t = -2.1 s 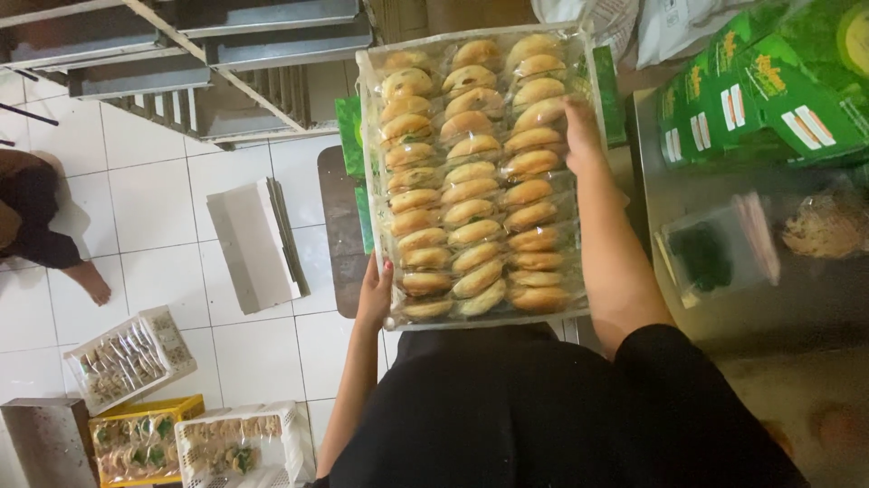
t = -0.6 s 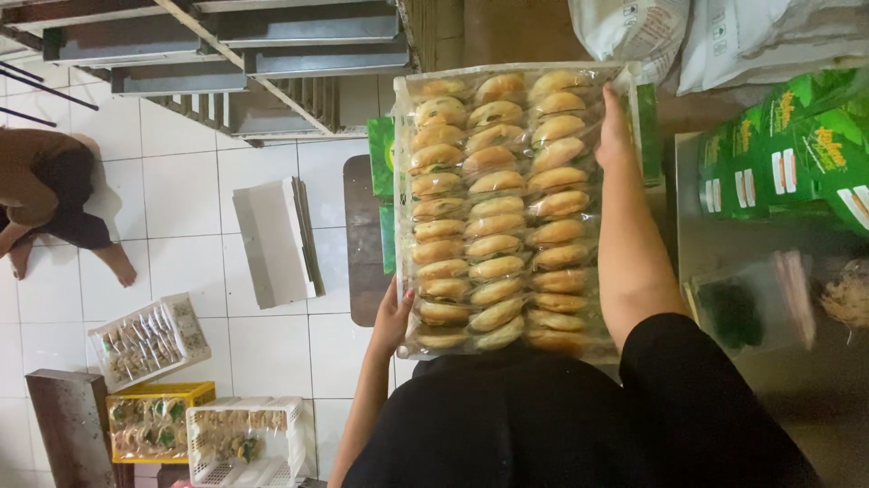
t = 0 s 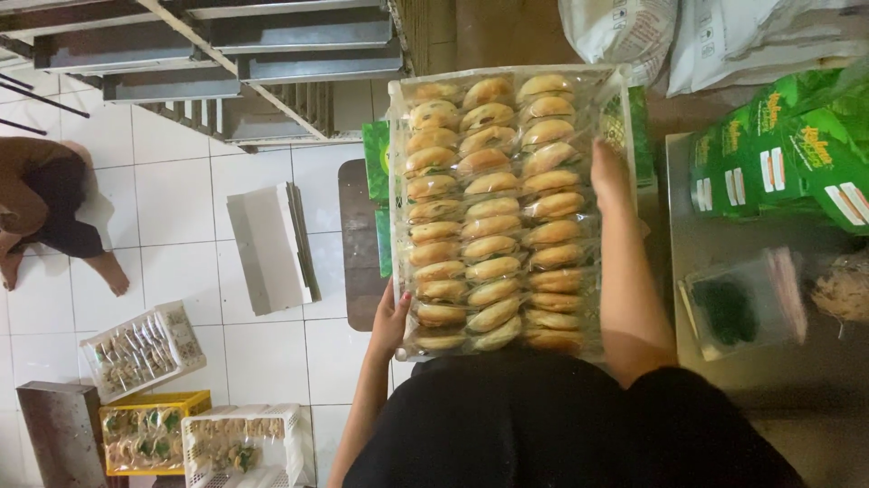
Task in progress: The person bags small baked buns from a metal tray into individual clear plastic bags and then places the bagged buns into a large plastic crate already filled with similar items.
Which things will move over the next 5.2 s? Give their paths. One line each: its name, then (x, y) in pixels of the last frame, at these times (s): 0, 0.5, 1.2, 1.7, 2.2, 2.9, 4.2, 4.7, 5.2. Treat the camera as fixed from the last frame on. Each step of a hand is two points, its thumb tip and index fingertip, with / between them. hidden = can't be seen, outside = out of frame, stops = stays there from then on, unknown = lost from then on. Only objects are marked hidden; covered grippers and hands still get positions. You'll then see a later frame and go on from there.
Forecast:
clear plastic bag: hidden hidden hidden hidden (739, 291) (595, 313) (570, 314) (598, 315) (623, 308)
left hand: (408, 292)/(398, 273) (411, 288)/(402, 269) (410, 290)/(395, 269) (410, 293)/(398, 270) (407, 293)/(396, 271) (454, 287)/(453, 265) (546, 328)/(536, 330) (556, 314)/(560, 314) (610, 332)/(608, 330)
right hand: (598, 134)/(601, 138) (591, 195)/(594, 200) (634, 255)/(626, 239) (700, 298)/(733, 290) (738, 302)/(740, 297) (606, 305)/(597, 311) (602, 335)/(598, 326) (648, 352)/(648, 344) (736, 450)/(734, 442)

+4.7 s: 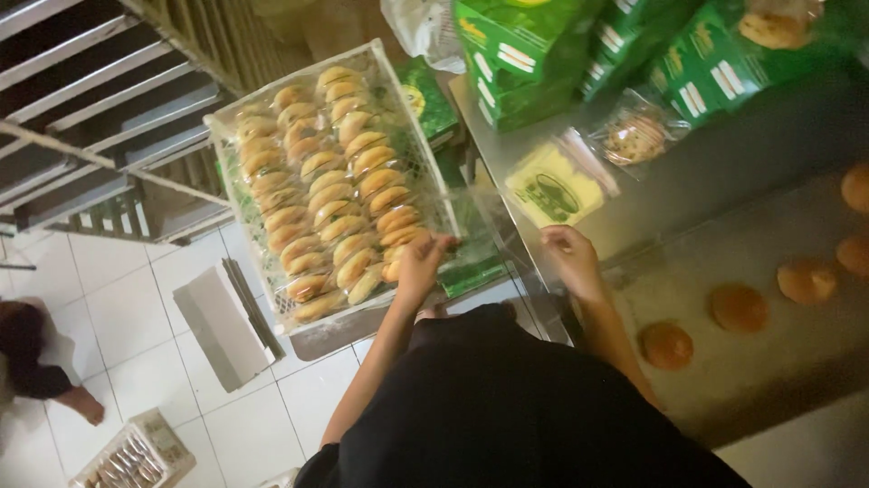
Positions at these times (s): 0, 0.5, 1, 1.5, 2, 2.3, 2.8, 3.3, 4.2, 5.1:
clear plastic bag: (486, 228) (504, 212) (566, 234) (560, 244) (562, 247) (576, 239) (673, 255) (712, 259) (703, 302) (696, 312)
golden baked bun: hidden outside outside outside outside outside (734, 358) (729, 336) (748, 327) (741, 327)
left hand: (445, 240)/(451, 240) (501, 237)/(502, 238) (562, 253)/(559, 258) (550, 251)/(545, 256) (551, 256)/(548, 261) (566, 261)/(560, 260) (655, 268)/(650, 267) (682, 253)/(676, 245) (680, 270)/(689, 264) (662, 287)/(711, 286)
right hand: (545, 242)/(543, 235) (671, 298)/(670, 294) (795, 305)/(799, 303) outside outside outside (699, 383)/(695, 362) (696, 357)/(690, 335) (746, 363)/(727, 324) (741, 358)/(726, 333)

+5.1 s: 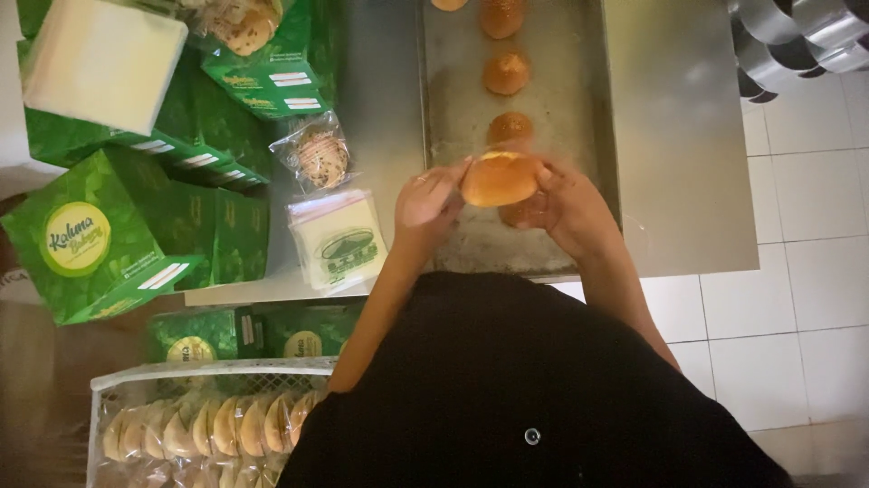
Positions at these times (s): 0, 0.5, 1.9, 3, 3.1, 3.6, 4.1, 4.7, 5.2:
clear plastic bag: (492, 179) (492, 176) (476, 173) (478, 178) (480, 177) (489, 190) (486, 173) (482, 183) (472, 178)
golden baked bun: (498, 180) (495, 180) (475, 173) (475, 183) (476, 183) (487, 205) (482, 200) (482, 200) (469, 188)
left hand: (459, 196)/(468, 158) (463, 204)/(471, 158) (466, 179)/(447, 141) (423, 169)/(436, 142) (423, 171)/(444, 148) (446, 136)/(468, 143) (434, 148)/(439, 135) (432, 157)/(439, 150) (450, 161)/(456, 143)
right hand: (548, 164)/(526, 154) (532, 174)/(515, 157) (509, 151)/(508, 140) (526, 151)/(517, 152) (532, 153)/(522, 149) (561, 159)/(517, 149) (489, 208)/(486, 179) (500, 203)/(489, 167) (482, 165)/(482, 150)

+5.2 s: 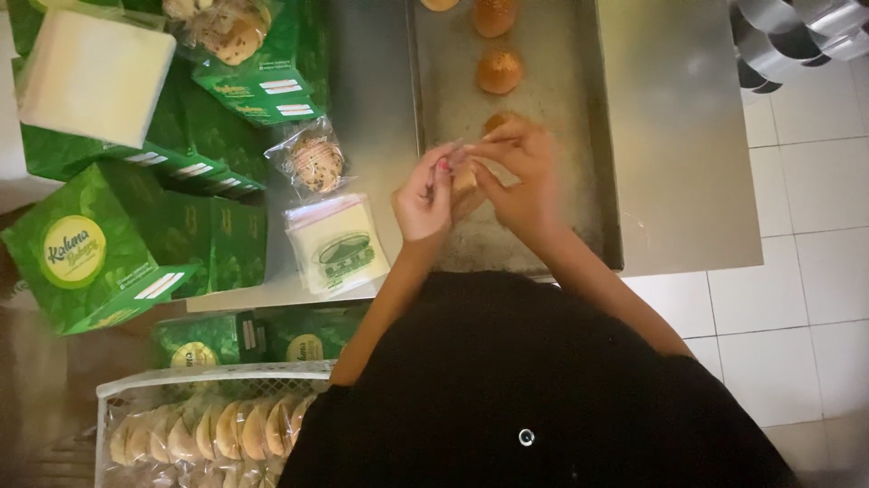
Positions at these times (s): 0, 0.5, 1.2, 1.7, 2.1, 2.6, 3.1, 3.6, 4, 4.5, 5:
clear plastic bag: (467, 179) (468, 184) (482, 183) (474, 192) (470, 190) (477, 190) (485, 185) (489, 201) (492, 213) stops
golden baked bun: (464, 188) (473, 190) (485, 193) (472, 205) (469, 203) (474, 203) (484, 204) (489, 208) (492, 219) stops
thin clear peel-off strip: hidden hidden (491, 146) (575, 130) (617, 135) (526, 183) hidden hidden hidden hidden hidden
left hand: (444, 163)/(449, 145) (457, 171)/(455, 152) (468, 175)/(474, 150) (424, 164)/(434, 146) (423, 164)/(435, 147) (424, 163)/(435, 148) (421, 165)/(422, 145) (427, 177)/(422, 159) (431, 199)/(430, 186) (427, 209)/(438, 192) (423, 212)/(436, 198)
right hand: (476, 165)/(475, 150) (468, 165)/(465, 146) (499, 147)/(505, 139) (660, 106)/(657, 103) (717, 109)/(713, 109) (540, 185)/(541, 161) (527, 168)/(526, 166) (540, 165)/(538, 165) (546, 178)/(544, 169) (565, 179)/(558, 177) (559, 173)/(566, 186)

